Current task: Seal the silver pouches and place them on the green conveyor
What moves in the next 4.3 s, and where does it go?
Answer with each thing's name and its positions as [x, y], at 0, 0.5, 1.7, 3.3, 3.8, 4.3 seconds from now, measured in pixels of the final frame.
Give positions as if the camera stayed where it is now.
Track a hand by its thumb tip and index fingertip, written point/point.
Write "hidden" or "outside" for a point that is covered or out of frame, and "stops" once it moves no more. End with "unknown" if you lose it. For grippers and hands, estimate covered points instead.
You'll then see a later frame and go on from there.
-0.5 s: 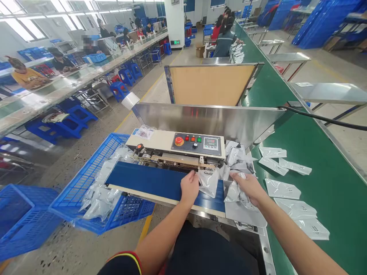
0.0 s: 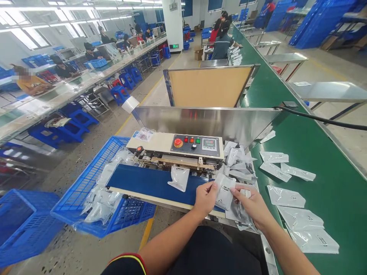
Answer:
silver pouch: [225, 191] [210, 182] [146, 171] hidden hidden hidden
silver pouch: [244, 214] [238, 197] [221, 184] [164, 178] hidden hidden
silver pouch: hidden hidden hidden [339, 240] [317, 244] [327, 257]
left hand: [217, 182]/[220, 192] [200, 174]/[200, 175] [216, 176]/[214, 182] [248, 203]/[244, 201] [308, 243]/[314, 246] [305, 247]/[310, 237]
right hand: [230, 188]/[232, 190] [222, 176]/[224, 177] [227, 177]/[228, 183] outside outside outside

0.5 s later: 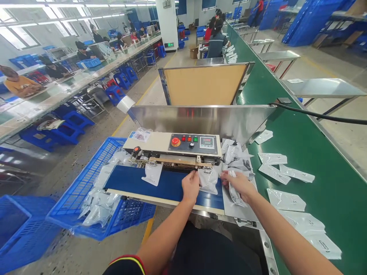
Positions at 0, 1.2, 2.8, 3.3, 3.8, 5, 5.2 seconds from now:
silver pouch: [208, 180] [144, 172] hidden hidden hidden hidden hidden
silver pouch: [236, 194] [219, 182] [162, 178] hidden hidden hidden hidden
bunch of silver pouches: hidden hidden outside outside outside [248, 204] [236, 195]
silver pouch: hidden hidden [333, 231] [312, 236] [322, 248] [227, 182] [213, 180]
silver pouch: hidden hidden hidden hidden hidden [235, 195] [223, 188]
left hand: [198, 173]/[198, 173] [214, 174]/[213, 180] [246, 199]/[241, 198] [304, 236]/[309, 238] [301, 239]/[305, 230] [221, 176]/[217, 188] [208, 172]/[208, 181]
right hand: [220, 174]/[222, 175] [225, 174]/[226, 180] outside outside outside/[327, 268] [235, 179]/[241, 182] [224, 173]/[230, 177]

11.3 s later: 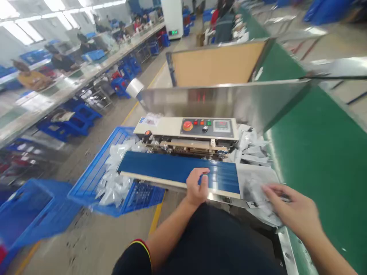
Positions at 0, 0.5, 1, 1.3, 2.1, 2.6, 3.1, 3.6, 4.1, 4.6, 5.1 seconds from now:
bunch of silver pouches: [261, 197] [232, 195] [200, 230] [193, 232] hidden hidden [210, 201] outside outside outside [259, 219]
silver pouch: hidden hidden [226, 177] [226, 177] [226, 177] [217, 182] [206, 186] [168, 257] [234, 263] [223, 223] [222, 188]
left hand: [206, 176]/[210, 172] [232, 206]/[224, 186] [206, 240]/[190, 220] outside [189, 221]/[192, 220] [192, 222]/[194, 221] unknown

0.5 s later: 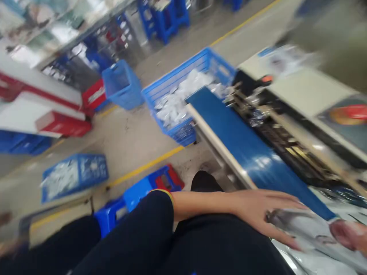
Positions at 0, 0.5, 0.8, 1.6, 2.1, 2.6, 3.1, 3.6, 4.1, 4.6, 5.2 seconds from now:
bunch of silver pouches: [304, 229] [219, 200] [195, 182] hidden hidden [218, 176] [188, 207] outside outside outside outside
silver pouch: hidden [246, 175] [246, 175] [246, 175] [235, 170] [223, 166] [180, 184] [237, 248] [256, 225] [296, 212] outside
left hand: [288, 232]/[302, 212] [217, 207]/[214, 185] [164, 186]/[156, 182] [190, 170]/[192, 171] [191, 171]/[193, 172] unknown

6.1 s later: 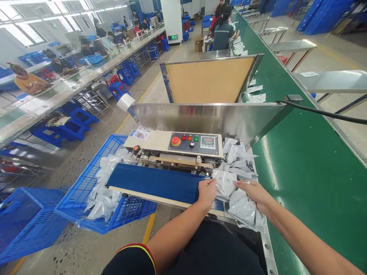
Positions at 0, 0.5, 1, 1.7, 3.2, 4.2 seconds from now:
bunch of silver pouches: [245, 209] [232, 207] [240, 211] [243, 216] [234, 202] [243, 210]
silver pouch: [224, 184] [196, 179] [196, 179] [196, 179] hidden hidden
silver pouch: hidden hidden [229, 187] [228, 187] [215, 179] [157, 172]
silver pouch: hidden hidden hidden hidden [228, 200] [227, 189]
left hand: [218, 175]/[212, 189] [219, 195]/[215, 182] [222, 181]/[227, 186] [218, 174]/[221, 185] [209, 170]/[209, 177] [220, 175]/[218, 188]
right hand: [231, 181]/[234, 184] [222, 176]/[222, 178] [230, 185]/[238, 194] [234, 191]/[236, 197] [220, 175]/[223, 181] [234, 181]/[237, 184]

